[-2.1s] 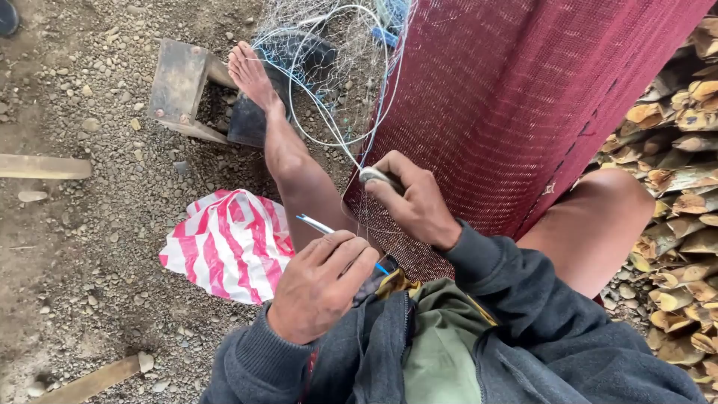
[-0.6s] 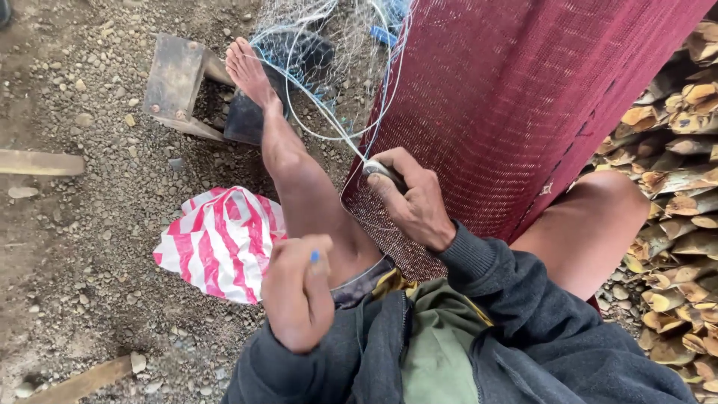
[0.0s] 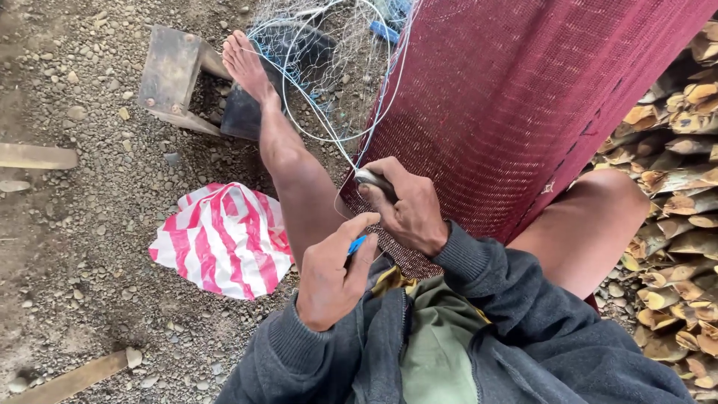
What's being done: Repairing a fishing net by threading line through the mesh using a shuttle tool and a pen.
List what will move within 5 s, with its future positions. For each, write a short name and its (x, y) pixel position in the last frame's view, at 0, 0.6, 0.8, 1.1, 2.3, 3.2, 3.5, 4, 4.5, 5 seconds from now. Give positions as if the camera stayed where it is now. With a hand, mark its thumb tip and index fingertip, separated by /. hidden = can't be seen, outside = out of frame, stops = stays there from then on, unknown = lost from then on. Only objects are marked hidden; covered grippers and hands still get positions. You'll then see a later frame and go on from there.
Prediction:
blue netting shuttle: (355, 246) (380, 268) (351, 274) (336, 284) (279, 282) (341, 307) (332, 313) (320, 251) (362, 195) (372, 181)
grey oblong sinker weight: (374, 181) (378, 179) (380, 175) (381, 174) (380, 177) (388, 168) (393, 168) stops
left hand: (371, 235)/(379, 214) (387, 257)/(394, 235) (364, 262)/(372, 241) (352, 270)/(360, 252) (304, 264)/(315, 254) (362, 292)/(373, 277) (360, 294)/(373, 279) (345, 232)/(353, 220) (376, 173)/(377, 166) (368, 167)/(380, 157)
right hand: (366, 184)/(365, 170) (368, 184)/(373, 171) (370, 179)/(375, 170) (373, 176)/(376, 174) (374, 170)/(376, 175) (383, 176)/(380, 165) (386, 175)/(381, 162) (386, 171)/(377, 153) (390, 172)/(382, 155) (386, 177)/(378, 158)

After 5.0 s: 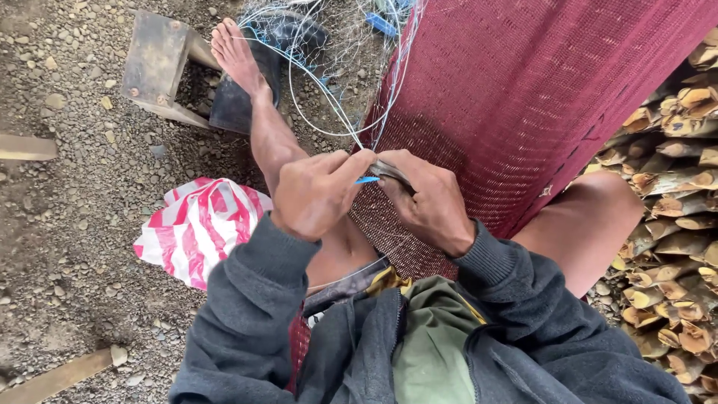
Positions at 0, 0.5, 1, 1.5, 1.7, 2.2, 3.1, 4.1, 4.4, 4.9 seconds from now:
blue netting shuttle: (365, 181) (372, 189) (343, 192) (344, 188) (350, 191) (339, 189) (351, 192) (347, 189) (343, 190) (344, 196)
grey oblong sinker weight: (389, 173) (392, 175) (389, 161) (392, 153) (393, 154) (391, 151) (389, 152) (381, 154) stops
fishing net with white and blue edge lines: (328, 63) (322, 60) (324, 52) (328, 50) stops
left hand: (361, 167)/(374, 157) (370, 177)/(373, 159) (356, 165)/(363, 156) (373, 158)/(373, 150) (374, 160)/(375, 162) (367, 163)/(366, 148) (368, 160)/(375, 162) (362, 160)/(366, 161) (361, 162)/(366, 163) (361, 169)/(366, 167)
right hand: (379, 177)/(372, 158) (384, 181)/(372, 163) (382, 165)/(374, 149) (387, 155)/(380, 147) (389, 153)/(380, 143) (387, 151)/(378, 141) (386, 150)/(380, 125) (377, 157)/(382, 140) (376, 159)/(379, 136) (376, 158)/(376, 144)

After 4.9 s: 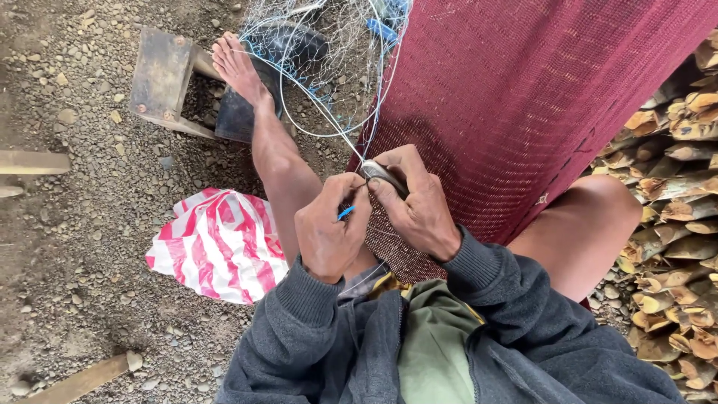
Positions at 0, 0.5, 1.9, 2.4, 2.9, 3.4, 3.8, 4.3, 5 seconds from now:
blue netting shuttle: (344, 213) (328, 216) (354, 207) (337, 203) (338, 218) (298, 236) (348, 180) (343, 183) (343, 217)
grey oblong sinker weight: (380, 175) (378, 175) (378, 172) (384, 169) (393, 160) (392, 161) (388, 168) (385, 171) (388, 165)
left hand: (360, 187)/(365, 185) (348, 188)/(349, 176) (355, 180)/(359, 171) (366, 187)/(356, 159) (351, 206)/(344, 179) (326, 209)/(343, 198) (361, 163)/(372, 149) (361, 161)/(377, 156) (368, 204)/(377, 200)
right hand: (375, 175)/(375, 161) (374, 175)/(375, 160) (374, 178)/(376, 165) (380, 171)/(379, 159) (393, 165)/(387, 155) (390, 164)/(385, 154) (388, 171)/(383, 158) (378, 173)/(373, 155) (385, 166)/(382, 156)

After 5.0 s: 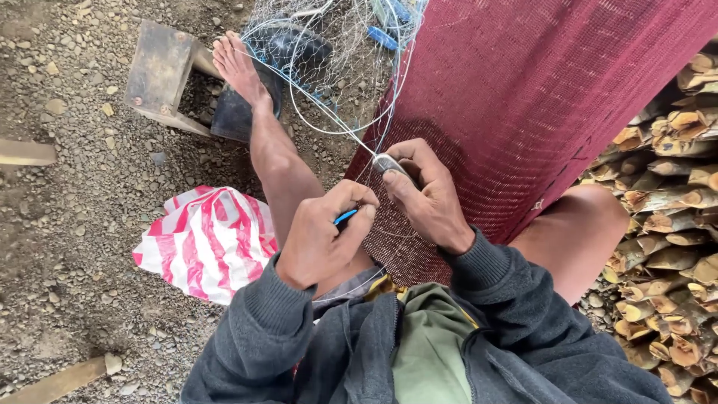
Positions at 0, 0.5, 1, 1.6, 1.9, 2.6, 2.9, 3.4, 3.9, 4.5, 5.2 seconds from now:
blue netting shuttle: (344, 217) (359, 228) (331, 182) (326, 171) (331, 175) (333, 192) (337, 213) (337, 250) (336, 273) (271, 268) (354, 326)
left hand: (369, 205)/(379, 201) (380, 213)/(387, 205) (366, 169)/(369, 153) (372, 162)/(373, 163) (361, 159)/(367, 162) (363, 177)/(368, 181) (357, 189)/(366, 179) (363, 225)/(376, 209) (362, 254)/(369, 228) (302, 246)/(317, 241) (366, 294)/(389, 282)
right hand: (386, 169)/(383, 159) (385, 169)/(384, 159) (390, 167)/(383, 161) (384, 175)/(377, 169) (386, 169)/(379, 165) (376, 177)/(372, 168) (376, 175)/(372, 166) (379, 173)/(375, 165) (378, 175)/(377, 170) (379, 175)/(379, 173) (379, 182)/(377, 176)

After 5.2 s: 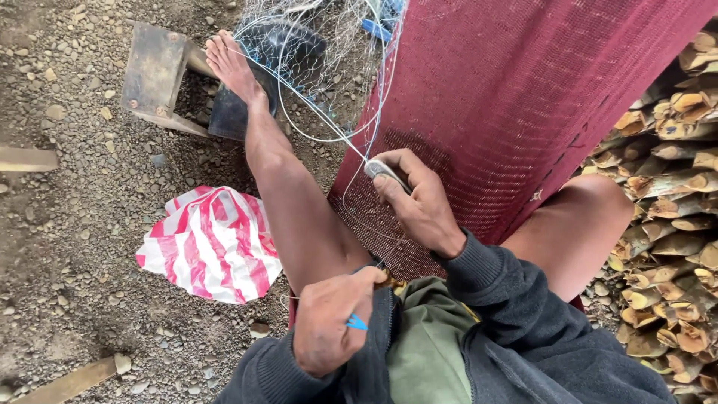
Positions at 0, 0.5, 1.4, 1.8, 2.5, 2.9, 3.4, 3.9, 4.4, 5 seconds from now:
blue netting shuttle: (355, 323) (269, 294) (437, 317) (429, 106) (396, 83) (427, 80) (404, 110) (393, 139) (344, 193) (209, 343)
grey oblong sinker weight: (383, 173) (379, 171) (378, 184) (396, 200) (393, 190) (392, 190) (395, 190) (400, 171) (399, 163) (393, 162)
fishing net with white and blue edge lines: (324, 72) (323, 74) (323, 73) (328, 71) (326, 73) (308, 69) (326, 72) (327, 72) (324, 73) (319, 75)
left hand: (366, 291)/(388, 279) (297, 266)/(314, 262) (420, 269)/(421, 284) (444, 127)/(460, 140) (406, 114)/(423, 122) (448, 86)/(426, 116) (439, 116)/(404, 125) (389, 181)/(394, 135) (316, 237)/(322, 176) (247, 314)/(290, 298)
right hand: (376, 178)/(374, 172) (379, 171)/(377, 176) (374, 191)/(375, 176) (391, 200)/(398, 203) (390, 200)/(393, 178) (384, 198)/(387, 186) (393, 196)/(393, 188) (390, 177)/(389, 160) (394, 168)/(394, 157) (389, 161)/(390, 162)

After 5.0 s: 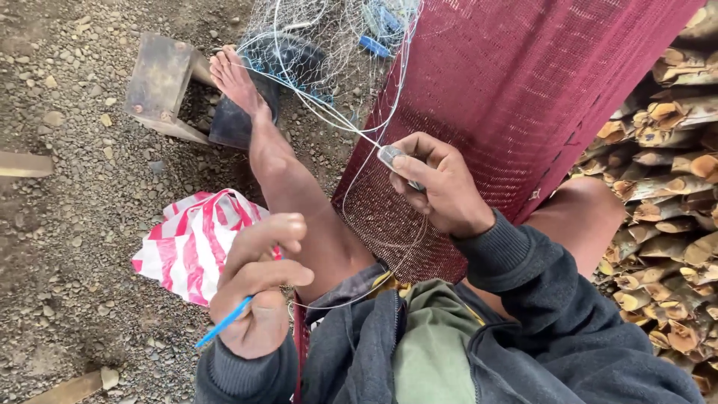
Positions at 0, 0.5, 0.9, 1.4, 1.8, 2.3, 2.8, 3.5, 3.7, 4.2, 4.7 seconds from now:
blue netting shuttle: (228, 321) (179, 287) (330, 252) (437, 200) (433, 104) (417, 48) (396, 52) (416, 151) (403, 171) (406, 185) (319, 180)
grey oblong sinker weight: (396, 159) (392, 161) (395, 156) (402, 160) (408, 164) (406, 163) (397, 167) (420, 133) (419, 137) (411, 131) (389, 153)
fishing net with white and blue edge lines: (328, 76) (329, 74) (333, 71) (331, 63) (338, 36) (343, 15) (342, 28) (343, 28) (339, 31) (337, 33) (336, 43)
left hand: (266, 292)/(304, 281) (220, 276)/(277, 280) (335, 251)/(350, 232) (418, 165)/(393, 170) (415, 103)/(407, 112) (422, 78)/(423, 66) (403, 142)/(416, 122) (368, 149)/(423, 108) (375, 164)/(425, 118) (397, 170)/(412, 173) (334, 178)/(342, 175)
right hand: (393, 158)/(394, 159) (392, 161)/(395, 163) (395, 162)/(394, 156) (404, 176)/(404, 170) (407, 170)/(406, 157) (420, 167)/(407, 154) (413, 176)/(407, 159) (412, 142)/(404, 120) (406, 141)/(398, 126) (410, 133)/(399, 129) (392, 153)/(380, 153)

